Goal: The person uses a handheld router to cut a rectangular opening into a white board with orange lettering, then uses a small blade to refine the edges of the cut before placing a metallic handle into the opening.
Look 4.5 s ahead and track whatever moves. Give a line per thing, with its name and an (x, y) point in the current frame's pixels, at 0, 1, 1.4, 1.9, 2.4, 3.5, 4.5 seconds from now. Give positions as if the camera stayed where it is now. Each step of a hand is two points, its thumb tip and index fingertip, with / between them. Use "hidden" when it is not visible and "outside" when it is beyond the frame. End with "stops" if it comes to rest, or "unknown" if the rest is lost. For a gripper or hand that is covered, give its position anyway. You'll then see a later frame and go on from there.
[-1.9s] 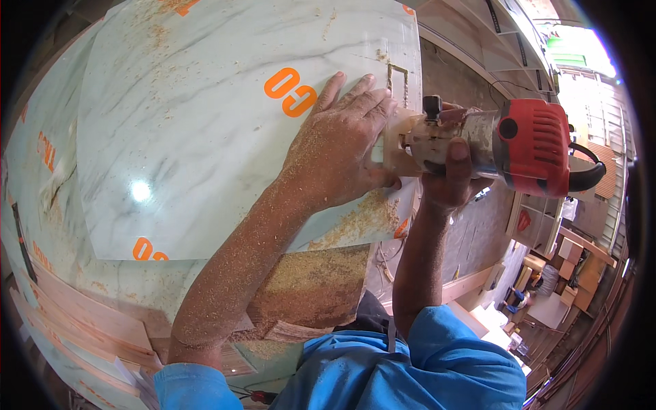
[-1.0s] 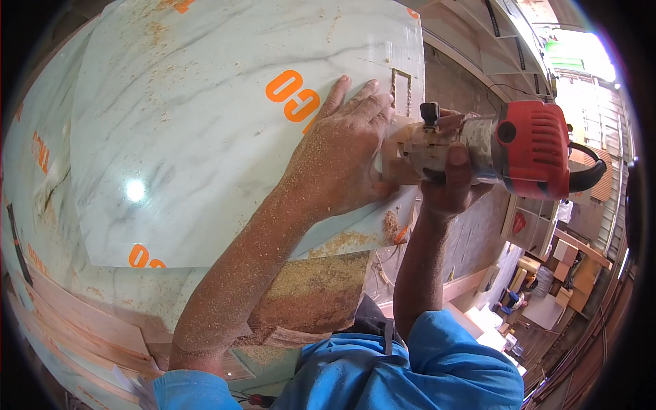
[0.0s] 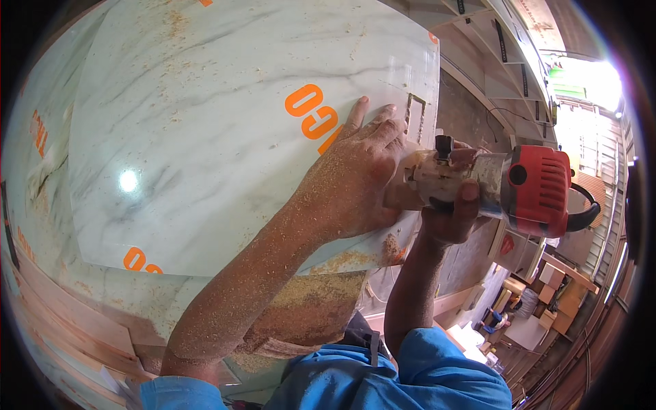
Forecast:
red and silver handheld router: (498, 186) (499, 186) (498, 185) (499, 184) (499, 184) (500, 189) (499, 199)

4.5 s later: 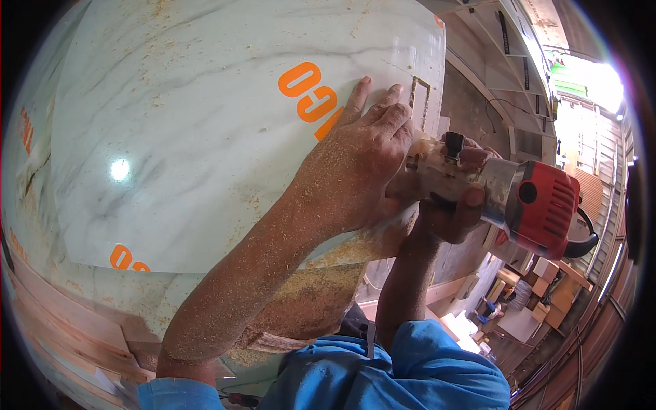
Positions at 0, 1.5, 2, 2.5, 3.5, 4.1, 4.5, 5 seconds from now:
left hand: (409, 189)/(405, 122) (392, 186)/(406, 107) (395, 190)/(406, 110) (405, 186)/(405, 117) (399, 188)/(408, 114) (397, 189)/(412, 111) (396, 189)/(410, 113) (401, 184)/(411, 114)
right hand: (472, 189)/(492, 153) (463, 193)/(476, 141) (478, 199)/(464, 145) (485, 198)/(467, 150) (471, 197)/(469, 142) (477, 198)/(467, 141) (476, 199)/(468, 146) (482, 200)/(473, 146)

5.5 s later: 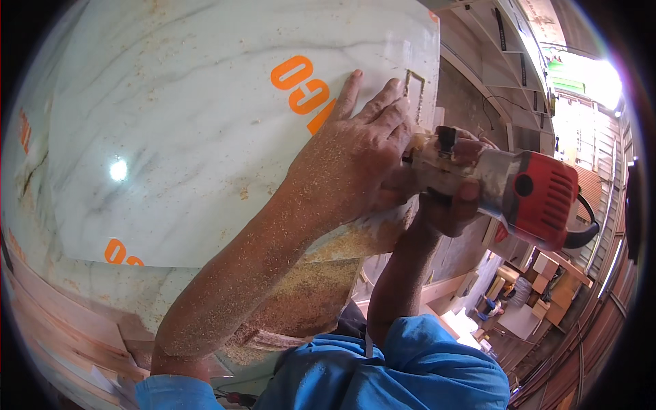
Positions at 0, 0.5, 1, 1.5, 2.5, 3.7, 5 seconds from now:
red and silver handheld router: (501, 186) (511, 176) (507, 124) (507, 119) (501, 107) (502, 104) (505, 113)
left hand: (400, 184)/(404, 114) (403, 192)/(414, 109) (408, 155)/(414, 72) (411, 146)/(409, 65) (403, 133)/(398, 69) (399, 134)/(402, 65) (411, 137)/(404, 71)
right hand: (463, 188)/(481, 138) (484, 176)/(496, 139) (476, 110)/(495, 94) (472, 104)/(495, 90) (463, 91)/(489, 76) (465, 94)/(481, 74) (472, 111)/(484, 77)

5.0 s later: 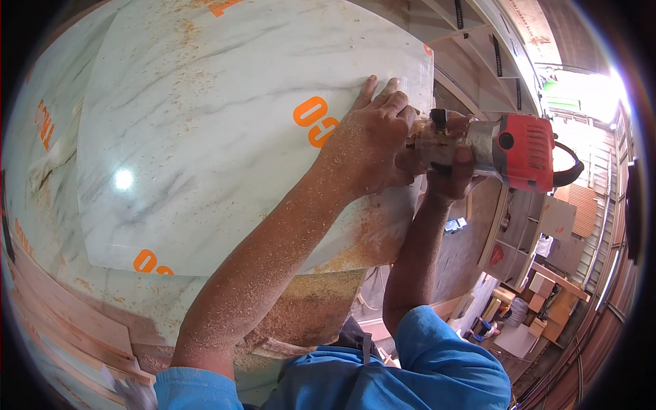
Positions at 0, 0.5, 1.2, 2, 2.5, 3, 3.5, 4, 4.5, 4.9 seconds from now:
red and silver handheld router: (490, 149) (491, 153) (482, 150) (522, 152) (505, 333) outside outside (183, 310) (190, 359) (190, 359)
screwdriver with red and black handle: hidden hidden hidden hidden hidden (238, 409) (238, 409) (232, 389) outside (425, 367)
left hand: (409, 169)/(406, 112) (411, 161)/(408, 111) (405, 168)/(406, 102) (380, 181)/(369, 72) (518, 349)/(534, 321) outside outside (248, 385)/(230, 386) outside (413, 377)/(402, 367)
right hand: (460, 149)/(473, 117) (462, 157)/(465, 124) (452, 149)/(450, 118) (478, 132)/(492, 116) (437, 309)/(464, 260) (334, 406)/(331, 386) outside/(255, 409) (159, 320)/(170, 301) outside/(325, 407) (413, 373)/(394, 350)

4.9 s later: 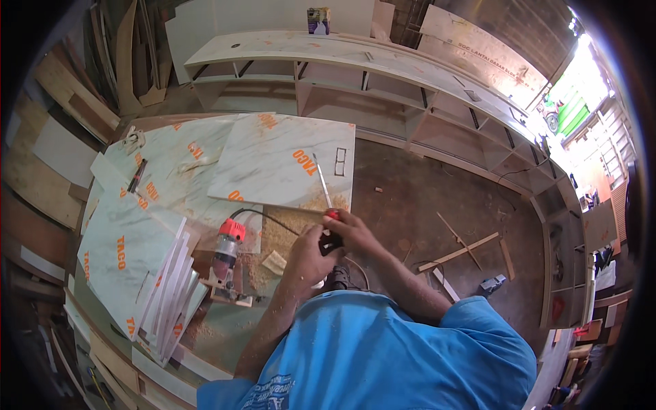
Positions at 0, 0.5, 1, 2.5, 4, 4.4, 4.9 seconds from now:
screwdriver with red and black handle: (331, 213) (370, 175) (365, 162) (364, 167) (351, 136) (346, 131) (346, 138)
left hand: (343, 250)/(329, 232) (308, 173)/(284, 160) (290, 167)/(263, 158) stops
right hand: (326, 218)/(322, 219) (370, 178)/(375, 177) (368, 164)/(376, 170) (368, 169)/(379, 177) (357, 135)/(360, 134) (352, 133)/(357, 131) (347, 142)/(354, 142)

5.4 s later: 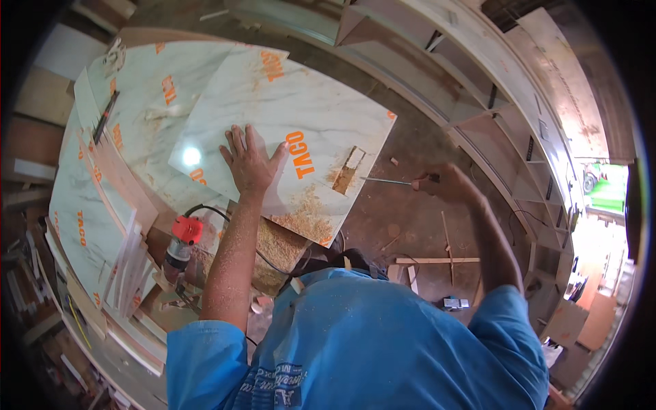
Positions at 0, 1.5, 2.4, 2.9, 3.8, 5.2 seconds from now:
red and silver handheld router: (179, 249) (179, 249) (179, 249) (181, 246) (309, 324) (423, 226)
screwdriver with red and black handle: (414, 184) (409, 255) (169, 187) (151, 194) stops
left hand: (285, 147)/(248, 126) (433, 259)/(434, 232) (257, 323)/(259, 305) (188, 375)/(194, 337) (289, 300)/(291, 278) (294, 114)/(282, 101)
right hand: (416, 189)/(418, 189) (408, 253)/(410, 263) (177, 198)/(178, 179) (170, 239)/(178, 246) (298, 311)/(309, 284) (405, 210)/(421, 199)

